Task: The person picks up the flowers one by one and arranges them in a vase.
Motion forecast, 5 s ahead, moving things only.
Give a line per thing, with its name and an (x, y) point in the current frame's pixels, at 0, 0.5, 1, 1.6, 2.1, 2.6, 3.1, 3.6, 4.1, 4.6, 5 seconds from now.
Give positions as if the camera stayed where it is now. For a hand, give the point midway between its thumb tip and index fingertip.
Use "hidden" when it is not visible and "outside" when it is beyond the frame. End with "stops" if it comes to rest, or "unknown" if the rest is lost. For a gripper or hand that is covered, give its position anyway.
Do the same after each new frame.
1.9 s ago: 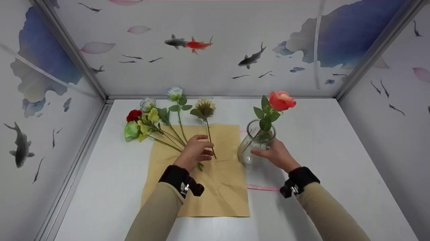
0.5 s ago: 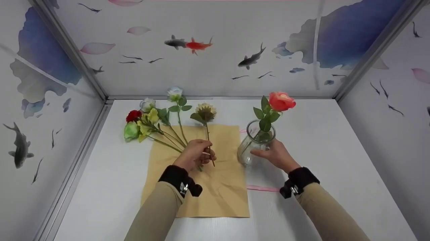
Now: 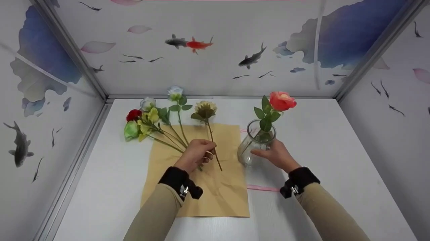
pale yellow sunflower: (208, 121) (210, 113) (213, 100) (215, 87) (221, 80) (226, 72) (226, 68) (238, 74) (250, 81) (254, 89) (257, 89)
left hand: (219, 146) (223, 142) (228, 136) (235, 129) (242, 123) (247, 116) (249, 111) (252, 113) (256, 120) (258, 126) (260, 125)

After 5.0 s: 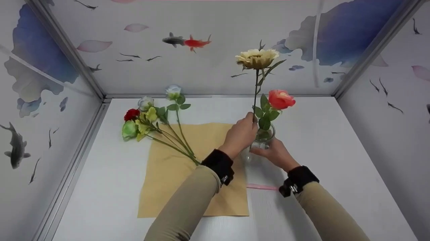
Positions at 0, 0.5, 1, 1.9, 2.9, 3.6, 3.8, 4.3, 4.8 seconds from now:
pale yellow sunflower: (256, 88) (259, 105) stops
left hand: (258, 123) (260, 121) (260, 120) (256, 123) (241, 121) (223, 120) (216, 121) (203, 127) (202, 133)

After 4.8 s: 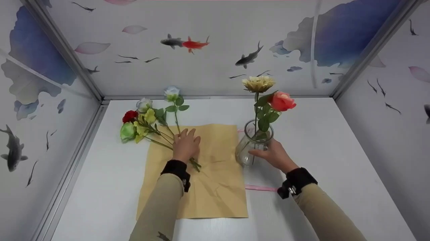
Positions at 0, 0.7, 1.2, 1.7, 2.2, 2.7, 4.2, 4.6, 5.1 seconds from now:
light blue rose: (175, 113) (175, 113) (175, 113) (175, 113) (176, 113) (176, 113) (188, 113) (190, 114) (203, 115)
left hand: (201, 134) (203, 146) (201, 149) (195, 148) (198, 151) (197, 152) (192, 148) (194, 146) (205, 144)

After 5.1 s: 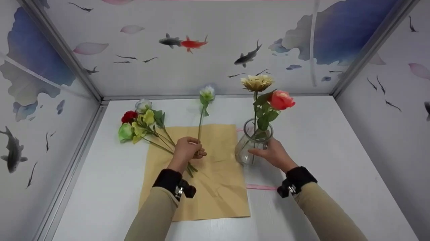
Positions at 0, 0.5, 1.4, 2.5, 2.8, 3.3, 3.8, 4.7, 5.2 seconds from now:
light blue rose: (202, 114) (210, 111) (221, 98) (214, 89) (195, 94) (166, 111) (183, 90) (210, 80) (223, 84)
left hand: (204, 144) (211, 147) (215, 151) (219, 137) (221, 137) (223, 130) (234, 119) (247, 116) (248, 120)

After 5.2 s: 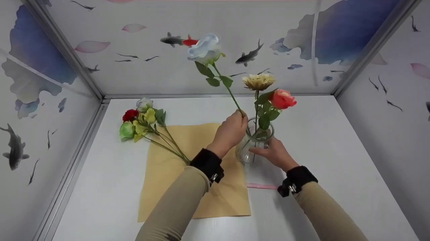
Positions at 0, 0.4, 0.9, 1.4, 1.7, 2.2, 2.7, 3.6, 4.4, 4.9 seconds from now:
light blue rose: (224, 83) (241, 85) (244, 88) (241, 89) (244, 89) (245, 104) (241, 103) (252, 100) stops
left hand: (249, 119) (250, 120) (252, 123) (253, 122) (252, 122) (251, 118) (249, 119) (257, 121) (241, 123) (212, 127)

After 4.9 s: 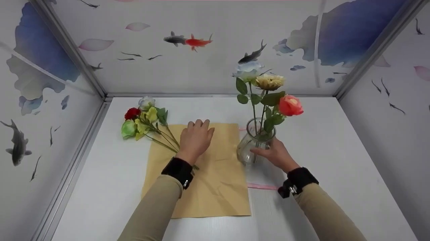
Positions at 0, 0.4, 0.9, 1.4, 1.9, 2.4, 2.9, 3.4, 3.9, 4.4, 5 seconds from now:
white rose: (163, 120) (163, 120) (163, 120) (163, 120) (163, 120) (167, 121) (172, 123) (181, 120) (188, 111) (187, 102) (187, 87)
left hand: (214, 126) (200, 129) (190, 136) (188, 141) (185, 147) (185, 142) (183, 136) (190, 136) (197, 134) (201, 124) (205, 111)

